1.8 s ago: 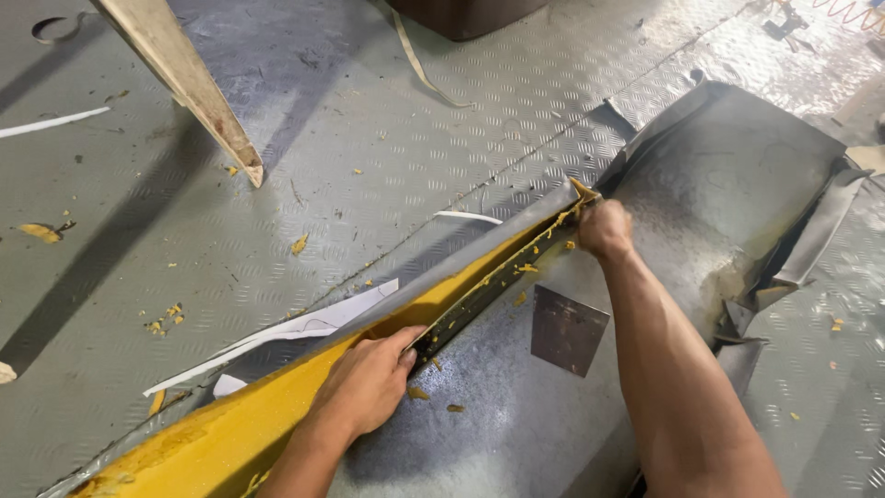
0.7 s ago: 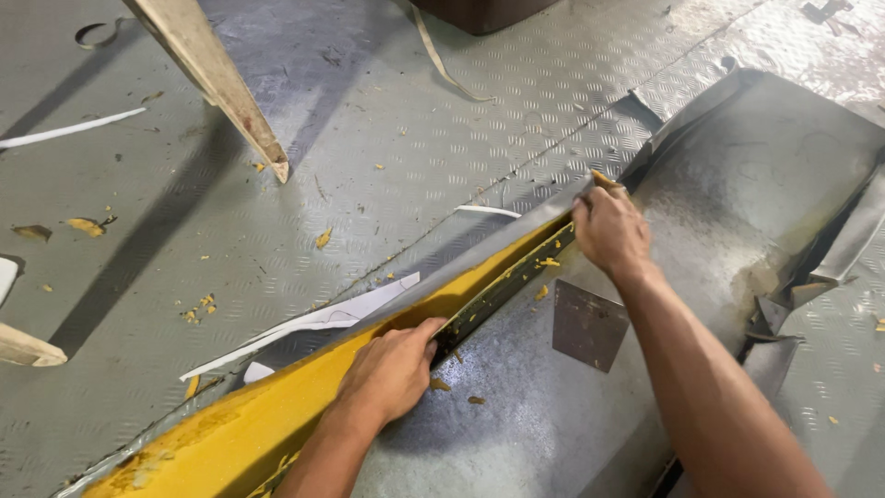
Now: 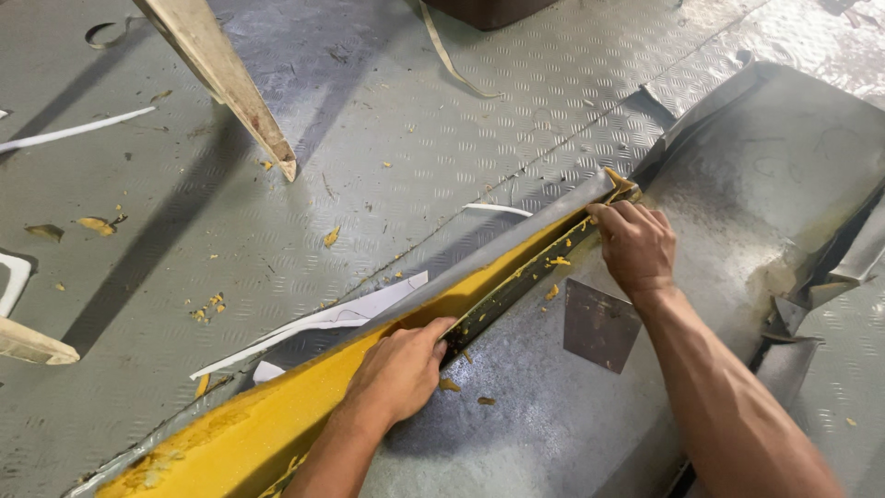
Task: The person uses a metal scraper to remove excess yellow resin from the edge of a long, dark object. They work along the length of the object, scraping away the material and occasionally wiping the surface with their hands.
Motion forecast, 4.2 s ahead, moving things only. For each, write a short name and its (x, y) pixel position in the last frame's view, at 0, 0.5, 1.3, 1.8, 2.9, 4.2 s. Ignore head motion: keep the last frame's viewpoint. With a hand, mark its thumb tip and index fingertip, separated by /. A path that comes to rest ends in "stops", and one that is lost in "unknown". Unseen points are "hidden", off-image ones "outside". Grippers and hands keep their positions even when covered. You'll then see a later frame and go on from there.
right hand: (596, 218)/(592, 212) (627, 214)/(618, 205) (586, 253)/(583, 231) (609, 247)/(616, 225) (599, 272)/(597, 259) (635, 200)/(635, 191)

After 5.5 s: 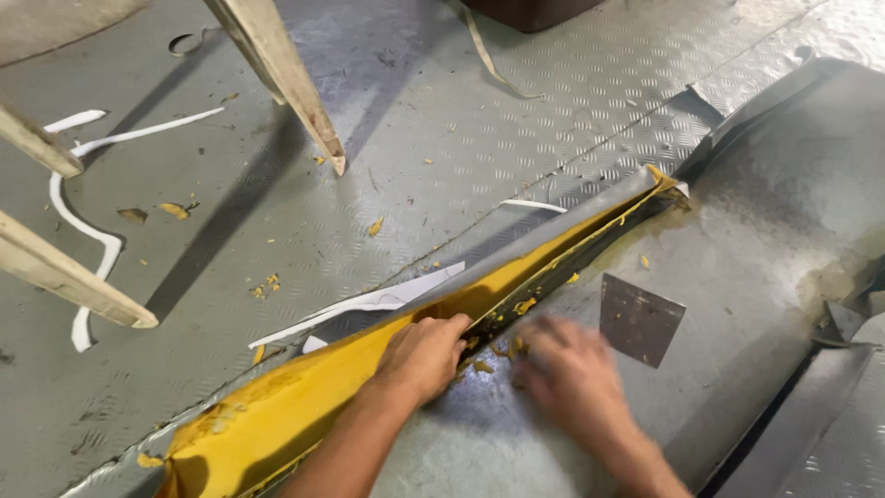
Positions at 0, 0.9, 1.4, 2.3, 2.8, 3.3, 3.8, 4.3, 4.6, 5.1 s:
flat metal scraper blade: (639, 320) (522, 353) (546, 348) (542, 354) (486, 361) (531, 349) (505, 354) (471, 324) (481, 327) (486, 335)
left hand: (463, 345)/(462, 338) (443, 351)/(441, 342) (388, 400)/(374, 400) (381, 403)/(373, 398) (354, 426)/(355, 411) (422, 371)/(429, 364) (385, 397)/(385, 385) (402, 384)/(398, 370) (408, 382)/(401, 380) (390, 433)/(400, 422)
right hand: (525, 373)/(522, 332) (485, 414)/(523, 330) (533, 386)/(580, 311) (561, 353)/(566, 336) (514, 344)/(523, 335) (549, 352)/(588, 286) (525, 339)/(533, 311) (480, 310)/(486, 268) (493, 314)/(502, 271) (505, 333)/(516, 311)

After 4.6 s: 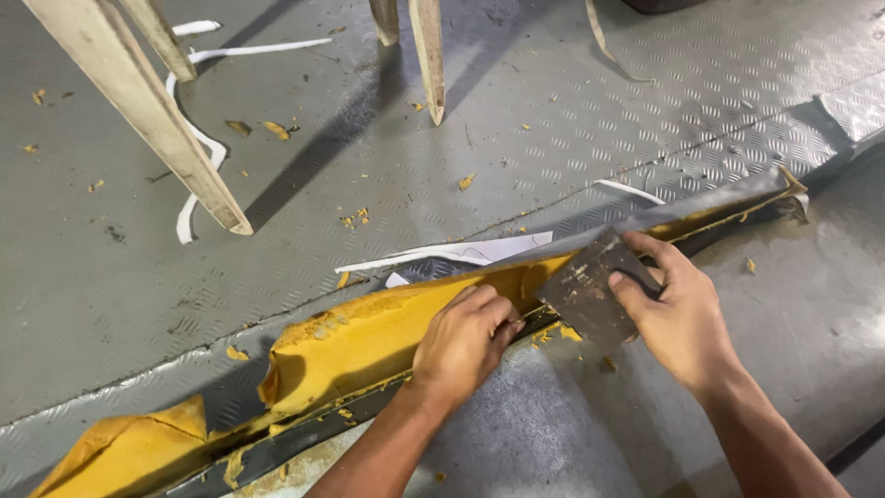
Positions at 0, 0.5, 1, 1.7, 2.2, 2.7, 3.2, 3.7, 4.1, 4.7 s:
flat metal scraper blade: (599, 289) (599, 299) (640, 291) (544, 326) (505, 354) (628, 292) (613, 300) (620, 299) (591, 298) (594, 300)
left hand: (519, 326)/(511, 323) (494, 370)/(507, 361) (455, 373)/(438, 333) (456, 350)/(426, 363) stops
right hand: (617, 277)/(629, 239) (622, 299)/(632, 282) (668, 296)/(667, 279) (579, 300)/(578, 291) (523, 355)/(508, 337) (645, 310)/(642, 291) (611, 309)/(605, 291) (632, 308)/(624, 286) (604, 309)/(596, 289) (604, 311)/(598, 292)

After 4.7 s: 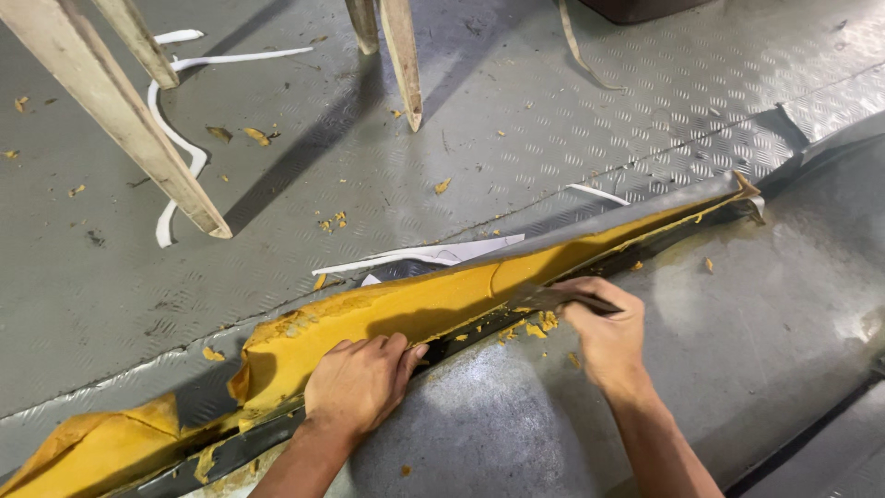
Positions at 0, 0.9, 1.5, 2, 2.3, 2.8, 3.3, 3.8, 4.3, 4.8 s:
flat metal scraper blade: (556, 297) (558, 301) (537, 304) (525, 315) (497, 358) (419, 395) (407, 391) (425, 362) (427, 355) (417, 363)
left hand: (419, 351)/(394, 362) (422, 353)/(395, 356) (421, 340)/(399, 356) (420, 346)/(398, 357) (431, 362)/(411, 319) (430, 404)/(411, 351) (401, 424)/(387, 391) (413, 380)/(406, 366) (424, 374)/(412, 355) (419, 386)/(413, 372)
right hand: (565, 308)/(559, 290) (568, 309)/(561, 291) (544, 314)/(538, 296) (535, 338)/(535, 315) (493, 387)/(504, 339) (399, 414)/(431, 348) (421, 394)/(396, 386) (428, 364)/(397, 354) (437, 364)/(424, 351) (432, 391)/(434, 365)

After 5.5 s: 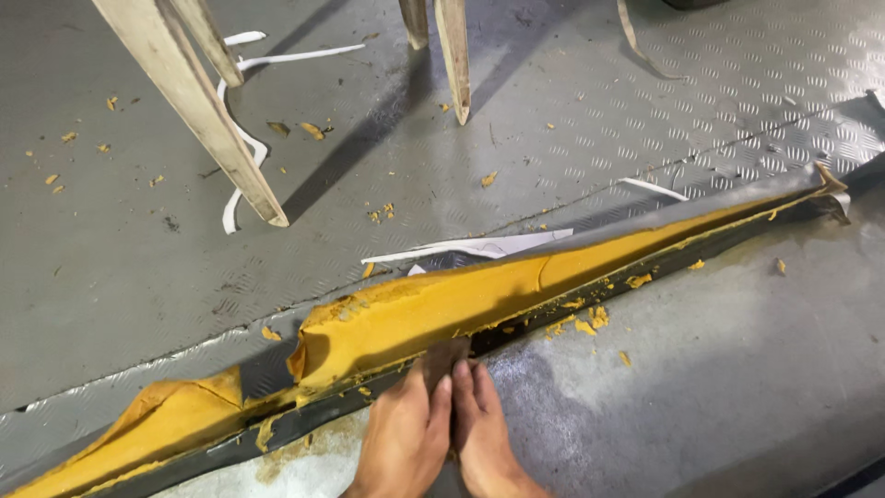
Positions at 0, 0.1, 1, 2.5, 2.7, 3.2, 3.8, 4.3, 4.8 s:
flat metal scraper blade: (445, 362) (444, 363) (467, 349) (490, 335) (481, 340) (497, 330) stops
left hand: (446, 377)/(445, 343) (445, 379)/(439, 352) (472, 362)/(466, 335) (495, 353)/(485, 333) (487, 357)/(474, 352) (504, 348)/(492, 346) (505, 354)/(493, 342) (508, 356)/(498, 343) (504, 350)/(491, 334)
right hand: (463, 366)/(445, 361) (465, 367)/(446, 363) (485, 351)/(466, 351) (502, 349)/(482, 341) (497, 355)/(484, 342) (510, 354)/(502, 332) (519, 346)/(505, 329) (515, 343)/(494, 337) (516, 341)/(491, 340)

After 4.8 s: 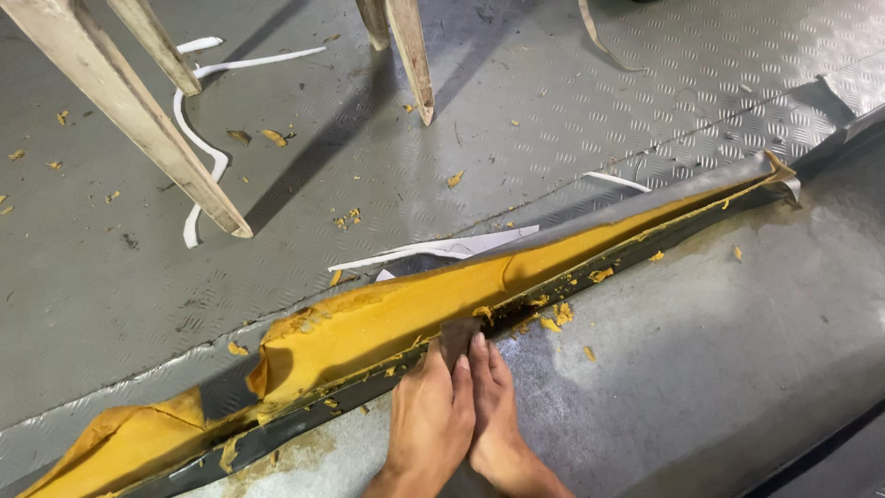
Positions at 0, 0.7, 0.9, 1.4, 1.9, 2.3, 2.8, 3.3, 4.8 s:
flat metal scraper blade: (458, 340) (494, 311) (478, 336) (460, 341) (471, 332) (474, 329) (475, 330) (485, 321) (549, 287)
left hand: (462, 356)/(451, 340) (498, 328)/(479, 316) (484, 358)/(472, 340) (471, 355)/(457, 338) (480, 349)/(465, 327) (483, 348)/(467, 343) (487, 345)/(471, 328) (494, 339)/(476, 326) (558, 311)/(537, 291)
right hand: (480, 344)/(456, 345) (514, 321)/(488, 320) (499, 343)/(474, 339) (488, 341)/(461, 344) (496, 328)/(470, 333) (501, 329)/(475, 330) (498, 327)/(469, 332) (506, 325)/(478, 327) (558, 299)/(533, 296)

